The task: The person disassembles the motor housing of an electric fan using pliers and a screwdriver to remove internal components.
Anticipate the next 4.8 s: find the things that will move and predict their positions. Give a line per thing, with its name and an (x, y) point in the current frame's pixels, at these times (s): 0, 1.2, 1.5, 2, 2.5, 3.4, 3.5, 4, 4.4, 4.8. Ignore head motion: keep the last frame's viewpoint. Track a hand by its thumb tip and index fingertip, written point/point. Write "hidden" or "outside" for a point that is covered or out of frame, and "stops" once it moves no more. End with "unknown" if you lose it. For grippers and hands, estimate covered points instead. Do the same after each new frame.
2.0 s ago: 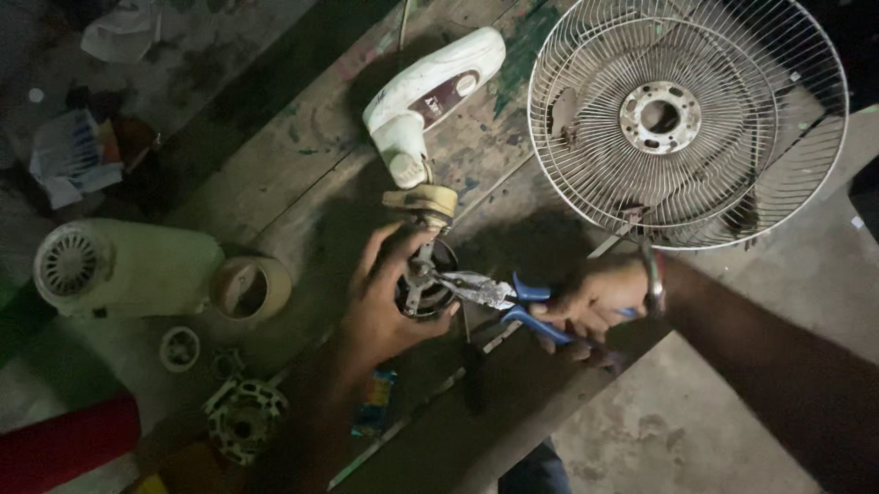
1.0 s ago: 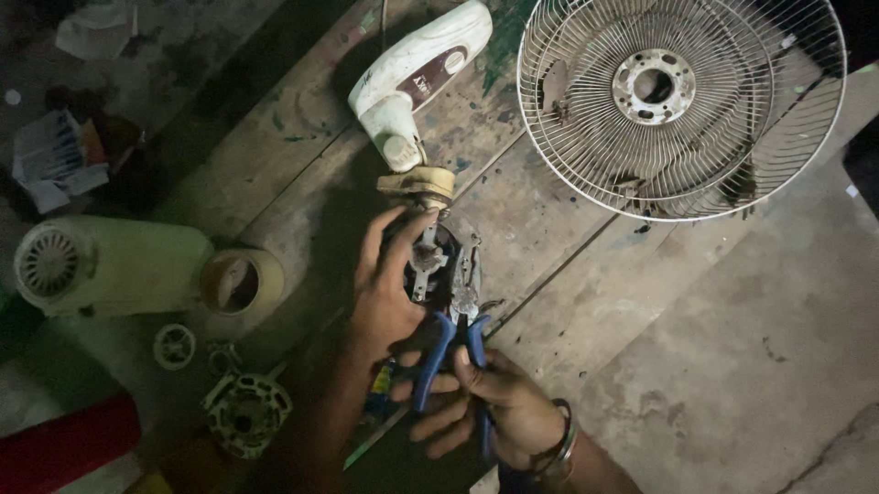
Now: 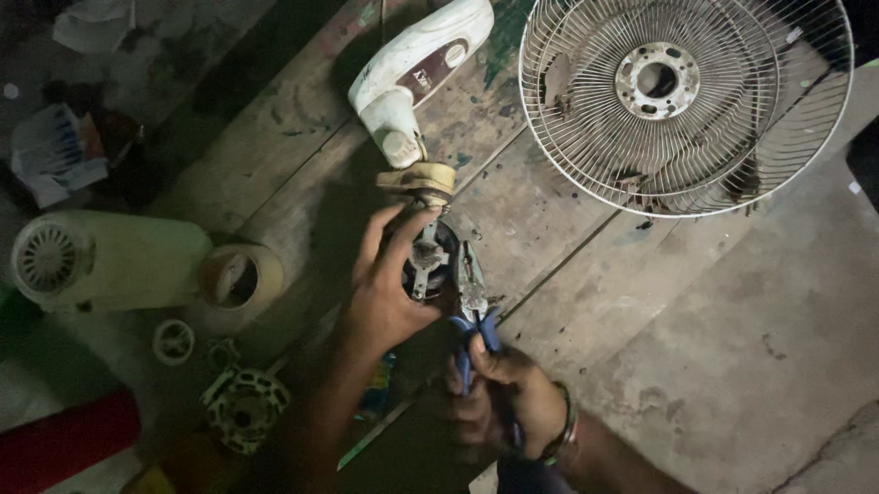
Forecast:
blue-handled pliers: (477, 316) (472, 330) (461, 323) (464, 318) (493, 309) (463, 320) (457, 317) (454, 316) (457, 318) (508, 300)
right hand: (479, 338)/(466, 384) (466, 359)/(419, 349) (462, 349)/(404, 344) (469, 342)/(436, 382) (519, 338)/(515, 366) (460, 352)/(400, 358) (454, 349)/(393, 353) (444, 332)/(396, 364) (455, 346)/(428, 386) (529, 319)/(528, 357)

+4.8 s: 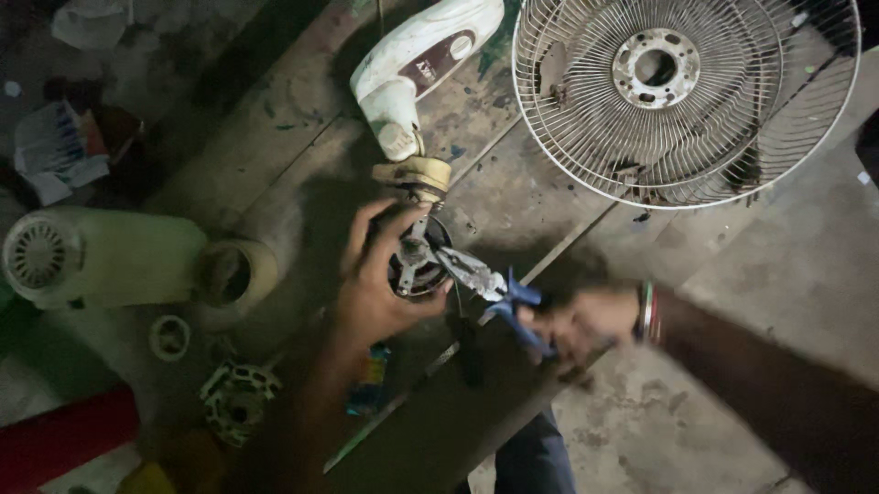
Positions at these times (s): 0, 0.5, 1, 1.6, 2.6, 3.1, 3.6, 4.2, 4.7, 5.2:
blue-handled pliers: (503, 292) (513, 307) (509, 240) (504, 237) (504, 237) (510, 239) (483, 322) (456, 321) (457, 322) (473, 321)
right hand: (524, 312)/(524, 350) (546, 334)/(535, 343) (525, 266)/(536, 251) (453, 271)/(465, 261) (463, 274)/(467, 240) (519, 284)/(528, 261) (506, 366)/(480, 369) (468, 360)/(440, 351) (472, 357)/(429, 370) (483, 347)/(467, 374)

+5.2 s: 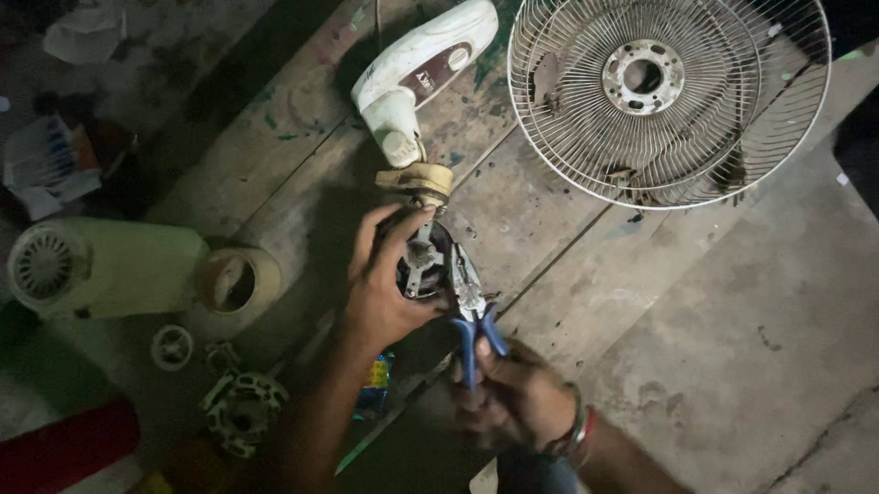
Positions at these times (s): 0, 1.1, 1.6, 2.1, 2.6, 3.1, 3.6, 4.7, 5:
blue-handled pliers: (475, 317) (545, 239) (536, 229) stops
right hand: (484, 344)/(469, 371) (552, 313)/(563, 268) (452, 278)/(467, 260) (456, 270)/(463, 259) (452, 276)/(465, 272) (455, 279)/(459, 265) (456, 287)/(453, 261) (467, 285)/(459, 258) (462, 297)/(453, 258)

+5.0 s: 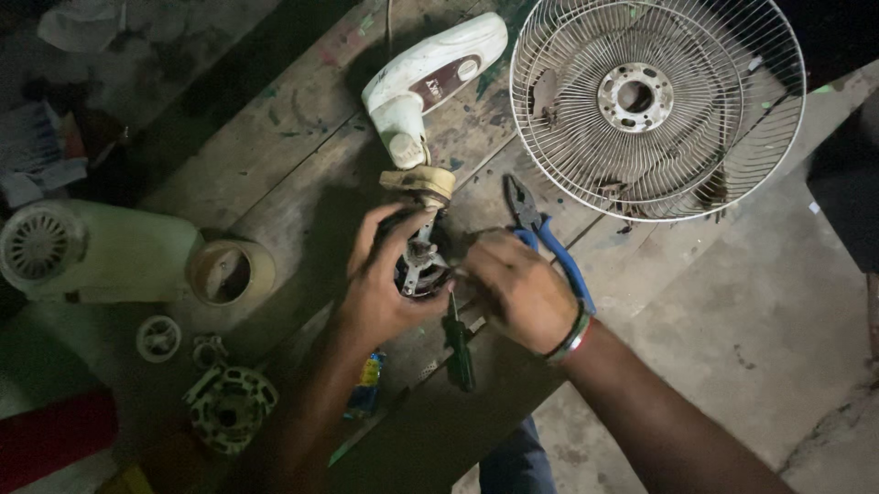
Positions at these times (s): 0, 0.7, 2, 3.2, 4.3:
right hand: (463, 294)/(456, 256) (465, 277)/(463, 248) (481, 295)/(477, 275) (470, 293)/(464, 256) (457, 285)/(459, 263)

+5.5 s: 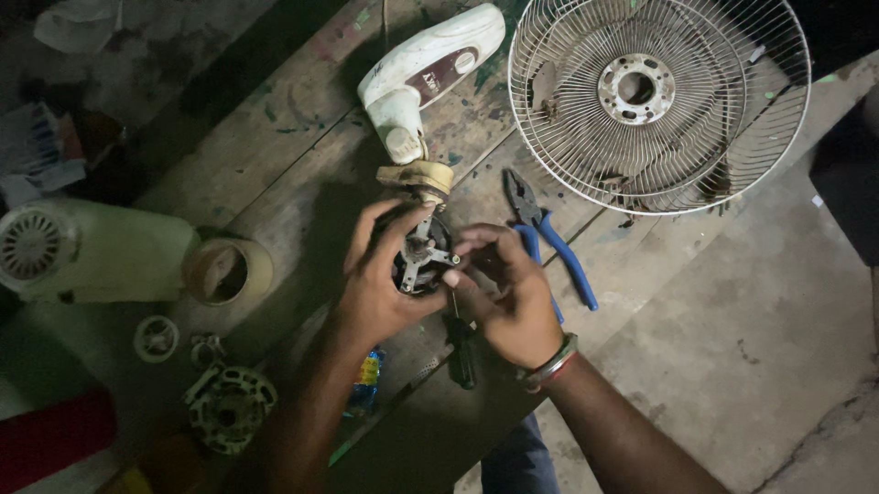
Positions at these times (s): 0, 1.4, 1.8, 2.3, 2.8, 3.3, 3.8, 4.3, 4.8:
blue-handled pliers: (534, 225) (534, 225) (534, 225) (534, 225) (534, 225) (534, 225) (534, 225) (539, 236) (522, 239)
small metal motor bolt: (455, 259) (452, 261) (448, 265) (447, 264) (391, 332) hidden hidden hidden hidden
left hand: (443, 285)/(423, 206) (445, 287)/(419, 210) (441, 284)/(420, 208) (441, 286)/(418, 208) (386, 350)/(376, 324) (191, 316)/(173, 310) (219, 300)/(176, 274) (436, 324)/(383, 224) (440, 299)/(368, 225)
right hand: (451, 282)/(462, 243) (453, 285)/(447, 252) (458, 269)/(449, 259) (451, 273)/(457, 261) (401, 337)/(399, 338) (301, 385)/(301, 378) (405, 354)/(401, 349) (542, 310)/(570, 277) (533, 295)/(543, 303)

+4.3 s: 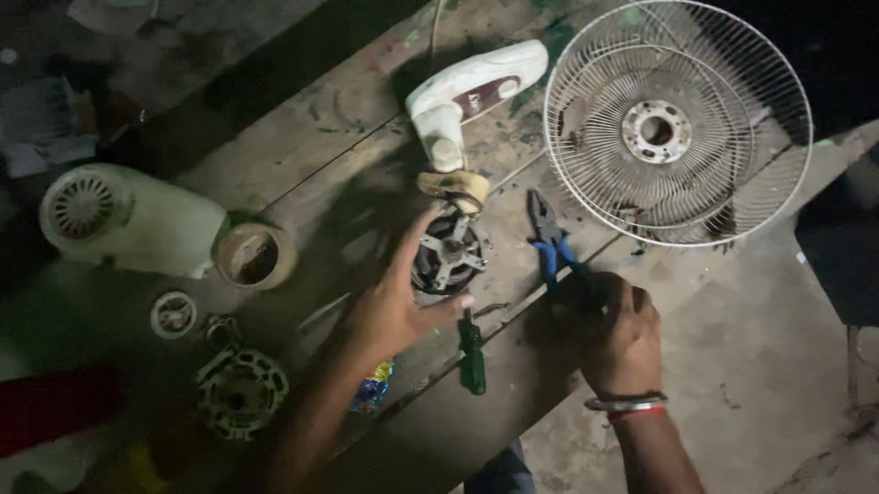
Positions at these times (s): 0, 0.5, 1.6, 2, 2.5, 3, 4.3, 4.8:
blue-handled pliers: (554, 244) (533, 249) (459, 325) (453, 307) (454, 310) (450, 318) stops
fan motor with attached white stand: (448, 252) (431, 251) (409, 276) (411, 276) (410, 276) (409, 277) (410, 281) (416, 285)
left hand: (471, 302)/(430, 207) (473, 282)/(414, 207) (403, 304)/(395, 219) (408, 307)/(398, 224) (410, 304)/(394, 219) (408, 307)/(398, 220) (411, 308)/(397, 221) (433, 314)/(398, 228)
right hand: (561, 304)/(590, 276) (548, 294)/(555, 305) (518, 371)/(478, 372) (495, 356)/(458, 357) (496, 360)/(453, 356) (485, 368)/(453, 367) (490, 359)/(450, 338) (467, 343)/(431, 354)

